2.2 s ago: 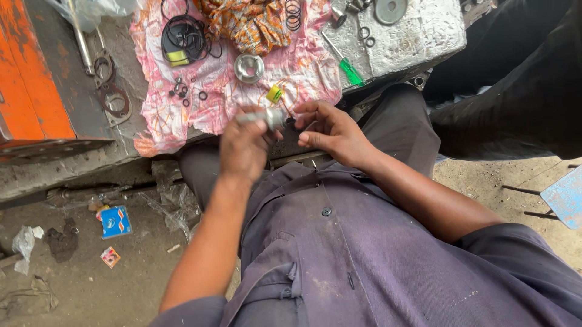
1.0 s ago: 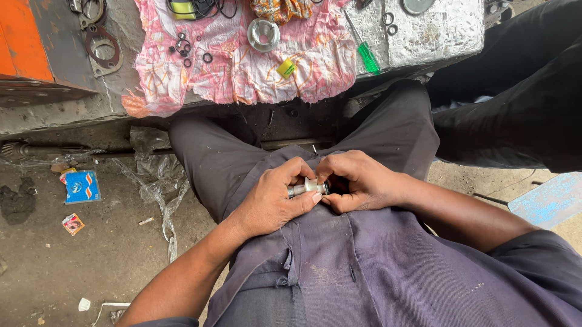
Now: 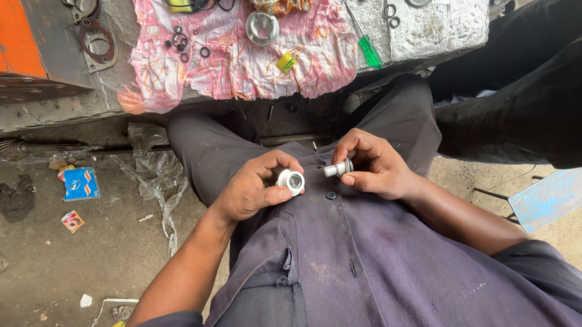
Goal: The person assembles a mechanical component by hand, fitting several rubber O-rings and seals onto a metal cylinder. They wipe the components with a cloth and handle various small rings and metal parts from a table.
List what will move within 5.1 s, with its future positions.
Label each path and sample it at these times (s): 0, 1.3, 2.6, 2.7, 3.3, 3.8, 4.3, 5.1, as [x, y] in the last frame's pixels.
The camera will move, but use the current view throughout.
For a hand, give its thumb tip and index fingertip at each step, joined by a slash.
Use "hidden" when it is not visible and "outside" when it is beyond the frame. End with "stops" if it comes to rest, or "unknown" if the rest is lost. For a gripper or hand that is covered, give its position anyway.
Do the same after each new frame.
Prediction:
flanged silver metal sleeve: [291, 182] [291, 148] [265, 68] [260, 60] [226, 53] [245, 65] stops
small metal piston with black seal: [338, 169] [320, 161] hidden hidden [259, 29] stops
left hand: [291, 194]/[299, 175] [296, 161]/[299, 139] [273, 69]/[268, 54] [270, 58]/[263, 47] [244, 44]/[238, 43] [259, 61]/[250, 51] [259, 61]/[251, 55] [260, 63]/[252, 57]
right hand: [345, 180]/[343, 162] [320, 176]/[302, 152] [273, 65]/[276, 63] [270, 55]/[272, 55] [270, 24]/[267, 19] [262, 33]/[264, 28] [265, 33]/[262, 28] [268, 34]/[265, 24]

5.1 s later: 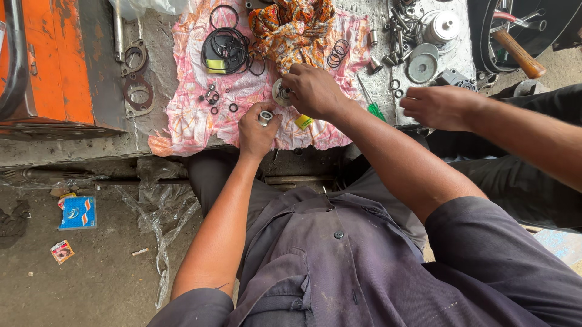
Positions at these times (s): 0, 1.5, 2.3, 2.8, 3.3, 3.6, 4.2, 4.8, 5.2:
flanged silver metal sleeve: [265, 117] [267, 115] [267, 115] [266, 113] [265, 104] [282, 106] [300, 135] [309, 94] [290, 80]
black coil spring: [337, 53] [290, 87] [290, 88] [289, 87] [289, 92] stops
left hand: [280, 116]/[273, 109] [281, 114]/[273, 107] [281, 114]/[274, 107] [281, 113]/[273, 107] [253, 91]/[265, 82] [287, 107]/[281, 85] [307, 146]/[304, 124] [291, 132]/[275, 109] [284, 135]/[273, 121]
right hand: [291, 95]/[290, 86] [287, 93]/[282, 71] [294, 94]/[287, 75] [297, 98]/[288, 67] [289, 124]/[293, 96] [290, 130]/[297, 110] [310, 145]/[307, 135] [314, 92]/[315, 88] [292, 77]/[299, 64]

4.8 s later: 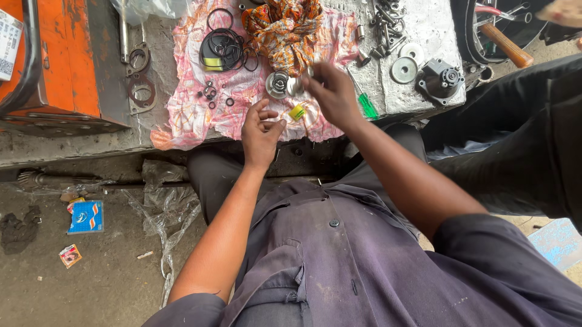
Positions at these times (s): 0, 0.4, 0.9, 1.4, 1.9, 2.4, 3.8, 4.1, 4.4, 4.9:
flanged silver metal sleeve: [298, 84] [280, 71] [279, 77] [275, 80] [277, 78] hidden hidden hidden hidden hidden
left hand: [284, 123]/[268, 102] [277, 126]/[266, 114] [276, 116]/[266, 101] [281, 84]/[274, 63] [281, 80]/[275, 66] [284, 82]/[279, 69] [286, 83]/[282, 72] [286, 83]/[281, 70] [285, 84]/[275, 70] [290, 87]/[276, 69]
right hand: [303, 81]/[304, 78] [281, 67]/[288, 55] [279, 73]/[283, 61] [278, 77]/[280, 70] [252, 46]/[273, 55] [244, 51]/[269, 61] [242, 62]/[262, 67] [242, 60]/[267, 69] [246, 60]/[265, 66] [248, 60]/[262, 62]

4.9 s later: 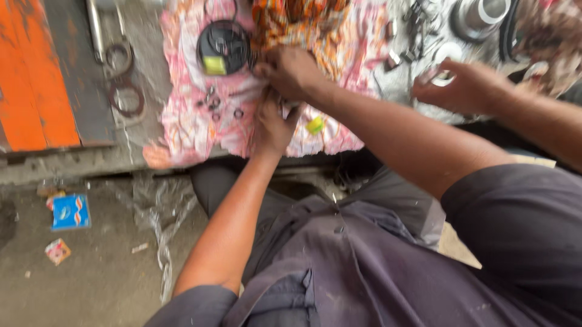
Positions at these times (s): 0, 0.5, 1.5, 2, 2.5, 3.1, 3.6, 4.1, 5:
left hand: [303, 104]/[288, 83] [271, 93]/[270, 87] [288, 93]/[280, 96] [290, 94]/[284, 95] [288, 99]/[286, 88] [290, 98]/[285, 88] [287, 98]/[283, 85] stops
right hand: [255, 71]/[271, 71] [254, 58]/[272, 66] [253, 60]/[271, 69] [252, 57]/[269, 70] [250, 59]/[268, 69] [246, 63]/[265, 71] [261, 57]/[274, 64] [322, 112]/[325, 106] [332, 122]/[339, 113]

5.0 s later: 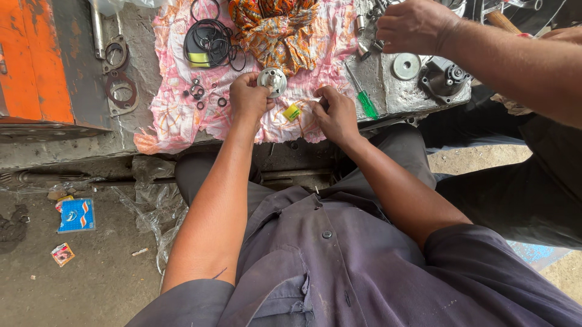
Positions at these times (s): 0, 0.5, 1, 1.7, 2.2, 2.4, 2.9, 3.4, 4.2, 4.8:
thin metal retaining ring: hidden hidden hidden hidden hidden hidden hidden [339, 71] [287, 70] [276, 78]
right hand: [312, 104]/[318, 96] [312, 104]/[318, 96] [312, 104]/[317, 95] [311, 104]/[317, 96] [312, 105]/[317, 97] [313, 106]/[317, 96] [313, 108]/[316, 97] [334, 89]/[323, 92] [289, 67]/[289, 69] [280, 82]/[277, 76]

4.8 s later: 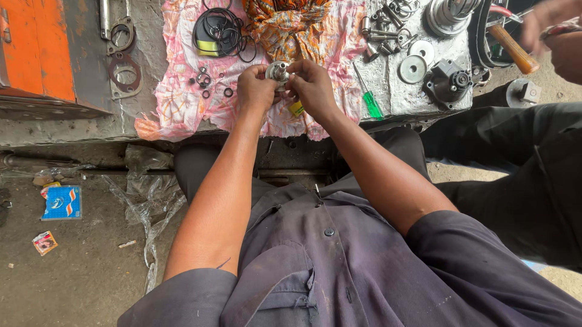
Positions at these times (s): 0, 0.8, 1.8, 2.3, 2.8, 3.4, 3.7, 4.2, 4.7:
flanged silver metal sleeve: [278, 73] [279, 74] [301, 47] stops
round silver metal cup: [278, 75] [279, 76] [301, 49] stops
left hand: [279, 79]/[275, 70] [276, 84]/[275, 73] [216, 25]/[194, 4] [240, 99]/[242, 83] [262, 127]/[265, 111] [260, 139]/[262, 125] [258, 140]/[258, 126] [257, 142]/[258, 129] [252, 144]/[253, 133]
right hand: [290, 77]/[288, 72] [281, 90]/[292, 66] [330, 18]/outside [333, 13]/outside [339, 5]/outside [350, 19]/[350, 15] [333, 36]/[339, 30] [332, 35]/[345, 27] [337, 23]/[347, 21]

